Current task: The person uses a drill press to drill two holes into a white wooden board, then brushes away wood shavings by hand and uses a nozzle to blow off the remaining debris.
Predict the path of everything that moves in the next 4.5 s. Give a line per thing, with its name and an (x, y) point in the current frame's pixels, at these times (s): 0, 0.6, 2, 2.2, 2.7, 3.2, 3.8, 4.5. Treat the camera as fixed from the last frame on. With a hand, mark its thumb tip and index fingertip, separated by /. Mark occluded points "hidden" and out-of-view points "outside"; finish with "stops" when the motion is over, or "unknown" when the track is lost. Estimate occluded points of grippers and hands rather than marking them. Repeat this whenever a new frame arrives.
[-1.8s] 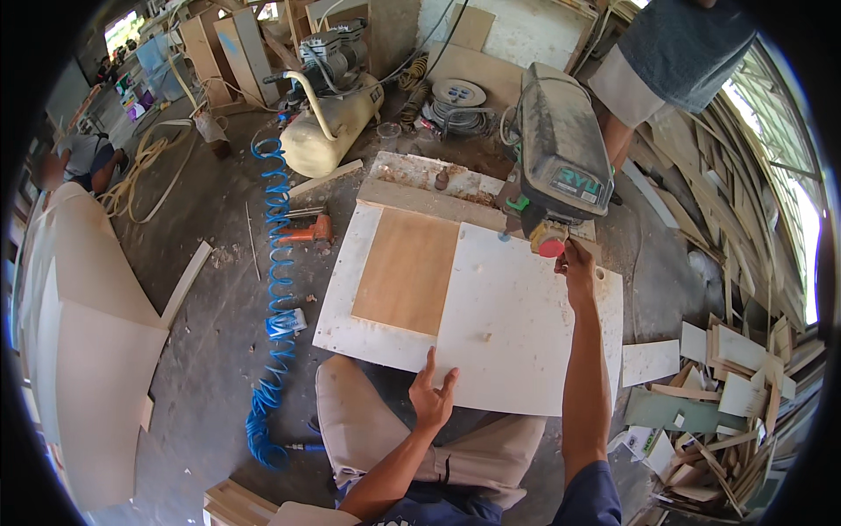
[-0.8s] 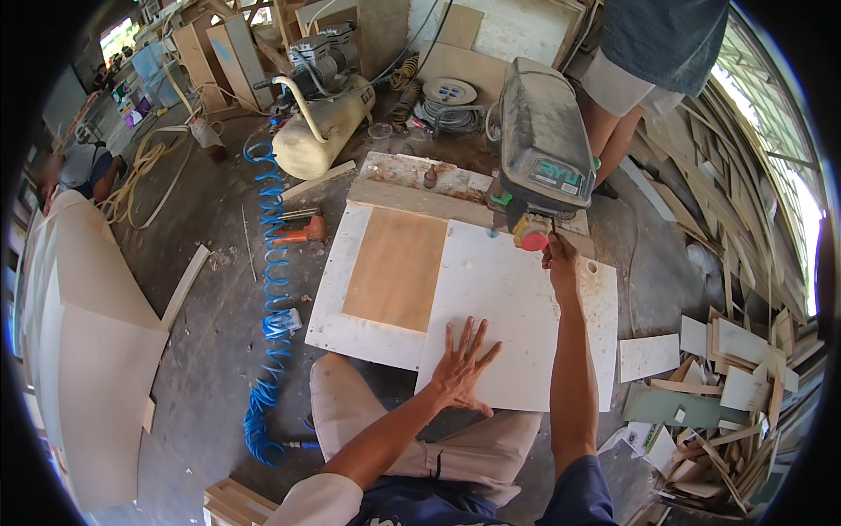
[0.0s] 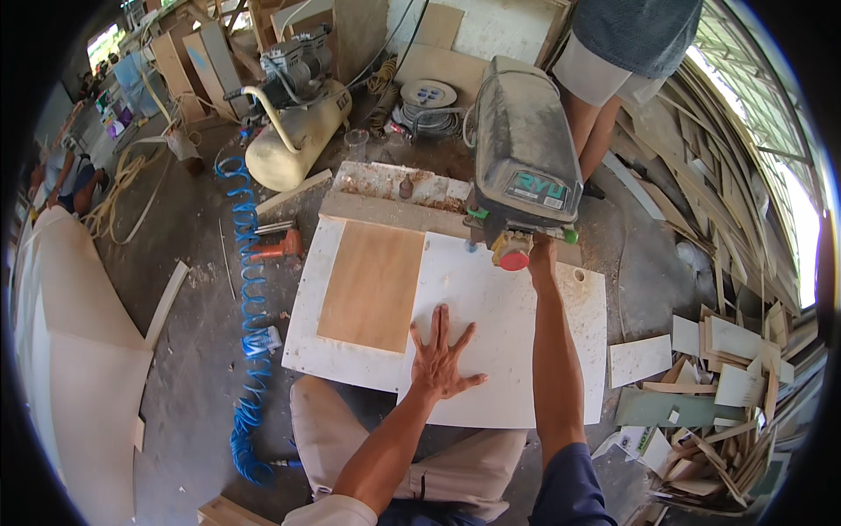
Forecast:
right hand: (524, 233)/(523, 232) (563, 179)/(542, 172) (591, 168)/(581, 160) (591, 173)/(581, 163) (592, 176)/(576, 170) (594, 183)/(579, 175) (595, 188)/(583, 177) (596, 191)/(580, 184)

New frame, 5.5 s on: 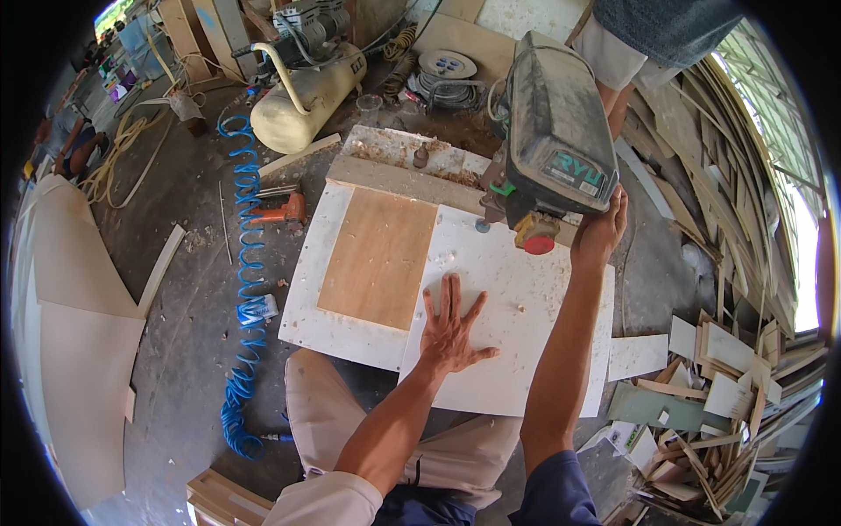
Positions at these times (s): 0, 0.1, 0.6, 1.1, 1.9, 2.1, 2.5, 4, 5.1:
right hand: (622, 189)/(608, 180) (622, 190)/(608, 180) (611, 152)/(598, 147) (615, 152)/(598, 149) (615, 187)/(605, 183) (614, 189)/(604, 186) (613, 193)/(601, 188) (609, 211)/(598, 207) (604, 221)/(593, 215)

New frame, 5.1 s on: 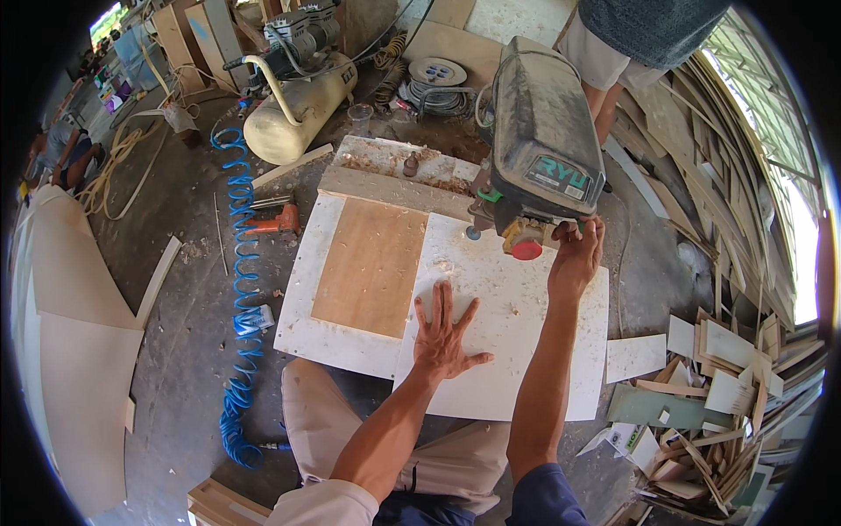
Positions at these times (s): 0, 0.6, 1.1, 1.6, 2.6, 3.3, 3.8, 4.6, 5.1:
right hand: (593, 223)/(583, 218) (592, 228)/(580, 221) (590, 232)/(580, 225) (588, 236)/(577, 227) (604, 153)/(588, 152) (589, 228)/(573, 228) (587, 233)/(570, 234) (582, 239)/(566, 236) (581, 242)/(562, 239)

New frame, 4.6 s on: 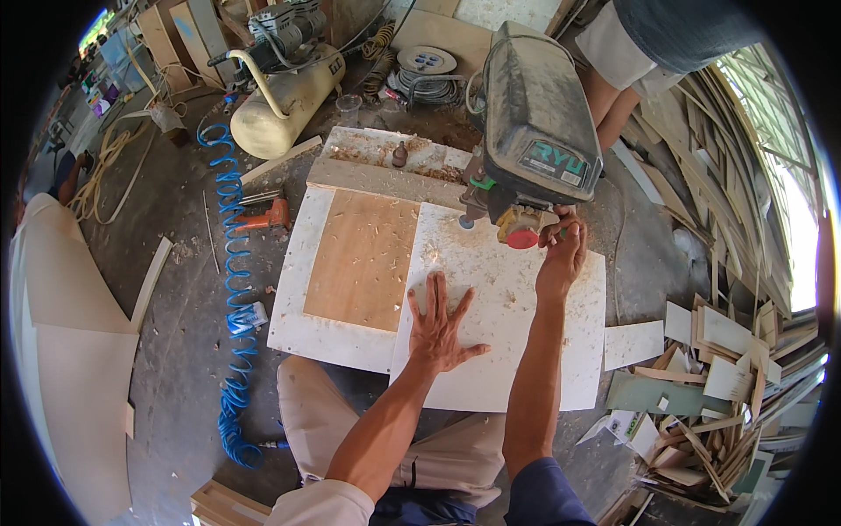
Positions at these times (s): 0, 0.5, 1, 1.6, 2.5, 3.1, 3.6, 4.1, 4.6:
drill press feed handle with green knobs: (560, 221) (558, 222) (570, 212) (568, 215) (559, 217) (559, 217) (567, 213) (561, 215) (537, 214)
right hand: (578, 226)/(561, 224) (577, 229)/(558, 226) (606, 162)/(587, 161) (591, 208)/(573, 200) (571, 230)/(562, 218) (574, 231)/(561, 216) (589, 218)/(572, 201) (573, 149)/(550, 159) (537, 221)/(521, 223)

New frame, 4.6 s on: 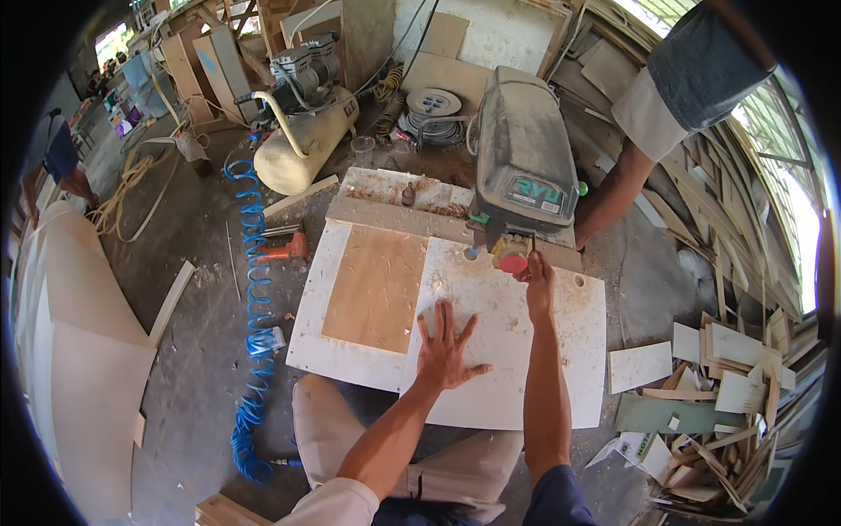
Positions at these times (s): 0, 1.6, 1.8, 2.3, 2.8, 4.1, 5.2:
blue air blow gun with coiled hose: (294, 460) (294, 460) (294, 460) (294, 460) (283, 472) (264, 317) (304, 299)
right hand: (535, 252)/(521, 254) (531, 247)/(527, 245) (533, 245)/(528, 243) (556, 247)/(552, 247) (534, 255)/(531, 250) (507, 251)/(523, 236) (558, 367)/(557, 359)

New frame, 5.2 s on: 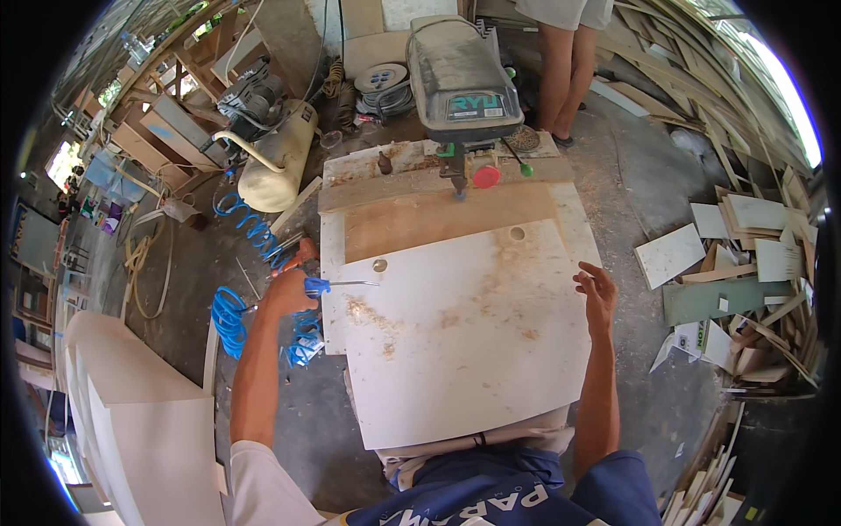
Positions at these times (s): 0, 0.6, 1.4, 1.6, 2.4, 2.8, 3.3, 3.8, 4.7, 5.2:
blue air blow gun with coiled hose: (317, 285) (445, 247) (451, 331) (390, 342) (296, 319) (322, 289) (309, 263) (390, 240) (354, 329) (300, 395)
left hand: (312, 304)/(302, 299) (424, 261)/(418, 252) (416, 339)/(410, 326) (371, 351)/(366, 339) (300, 328)/(291, 322) (319, 296)/(318, 291) (318, 285)/(309, 268) (384, 259)/(376, 251) (336, 343)/(330, 328) (288, 406)/(289, 393)
right hand: (582, 272)/(579, 265) (588, 282)/(583, 276) (611, 285)/(605, 279) (604, 283)/(598, 279) (519, 279)/(514, 274) (508, 287)/(503, 286) (512, 290)/(506, 289) (530, 294)/(524, 292) (558, 296)/(552, 293) (436, 361)/(435, 328)

